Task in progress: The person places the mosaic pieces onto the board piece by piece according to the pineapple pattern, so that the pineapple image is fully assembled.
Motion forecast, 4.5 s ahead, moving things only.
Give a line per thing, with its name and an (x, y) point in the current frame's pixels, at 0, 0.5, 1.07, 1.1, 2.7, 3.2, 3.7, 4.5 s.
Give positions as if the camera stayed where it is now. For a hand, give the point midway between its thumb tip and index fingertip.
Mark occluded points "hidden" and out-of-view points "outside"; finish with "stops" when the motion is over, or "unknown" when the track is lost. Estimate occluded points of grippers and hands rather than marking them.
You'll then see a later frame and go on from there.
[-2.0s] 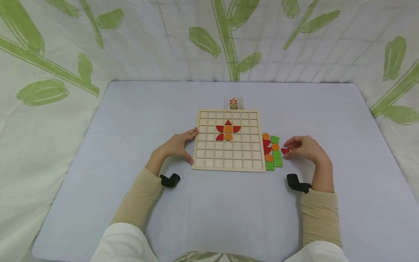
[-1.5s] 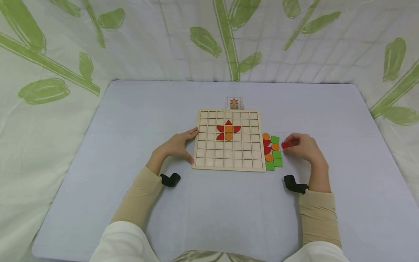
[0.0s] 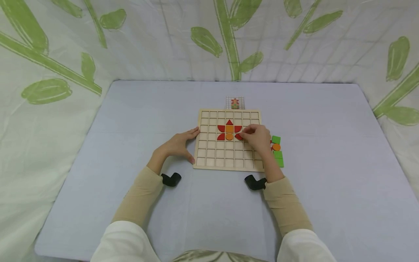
orange round tile: (268, 136) (268, 136) (268, 136) (268, 136) (268, 136) (268, 136) (267, 139) (230, 140)
right hand: (239, 133) (235, 136) (237, 135) (238, 135) (265, 136) (266, 137) (265, 139) (228, 142)

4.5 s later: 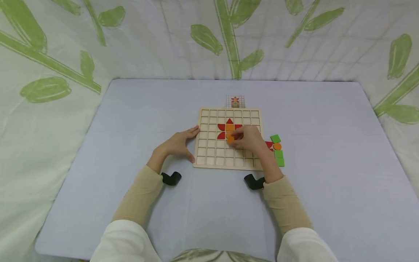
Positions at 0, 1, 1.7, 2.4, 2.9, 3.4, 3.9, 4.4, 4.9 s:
orange round tile: (230, 139) (221, 143) stops
green square tile: (276, 138) (276, 138) (276, 138) (276, 139) (274, 138) (273, 136) (241, 141) (230, 144) (230, 144)
right hand: (228, 141) (218, 145) (241, 137) (276, 138) (274, 139) (272, 138) (239, 143) (228, 144) (227, 144)

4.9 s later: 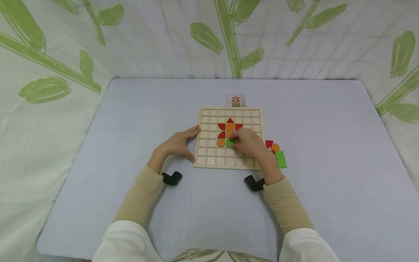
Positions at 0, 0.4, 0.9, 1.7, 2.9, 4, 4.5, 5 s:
orange round tile: (276, 148) (276, 148) (276, 147) (276, 146) (261, 137) (239, 144) stops
right hand: (228, 143) (233, 142) (251, 140) (273, 144) (258, 138) (237, 143) (242, 143) (271, 147)

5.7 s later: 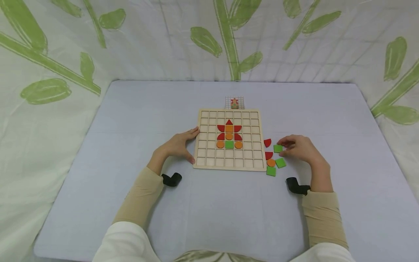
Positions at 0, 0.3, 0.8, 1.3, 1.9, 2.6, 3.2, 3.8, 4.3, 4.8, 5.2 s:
green square tile: (278, 148) (278, 148) (266, 145) (248, 146) (228, 152) (220, 153) stops
right hand: (276, 149) (276, 149) (265, 146) (246, 147) (226, 153) (218, 154) (218, 152) (250, 149) (270, 161) (267, 163) (267, 160)

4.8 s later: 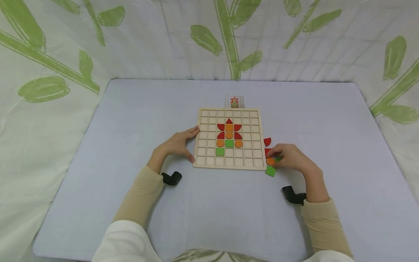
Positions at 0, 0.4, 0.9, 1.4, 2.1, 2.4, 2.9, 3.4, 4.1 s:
orange round tile: (270, 161) (270, 157) (253, 153) (232, 153) stops
right hand: (267, 162) (267, 159) (249, 154) (228, 154) (226, 152) (226, 152) (251, 145) (278, 157) (277, 159)

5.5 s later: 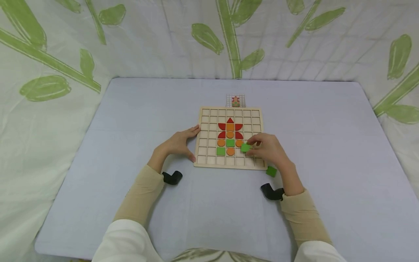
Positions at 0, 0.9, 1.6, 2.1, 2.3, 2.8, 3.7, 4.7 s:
red quarter-circle tile: (269, 141) (269, 141) (269, 141) (269, 141) (268, 141) (269, 140) (232, 149) (221, 160)
right hand: (244, 150) (237, 152) (241, 147) (267, 138) (267, 140) (268, 139) (231, 147) (219, 159)

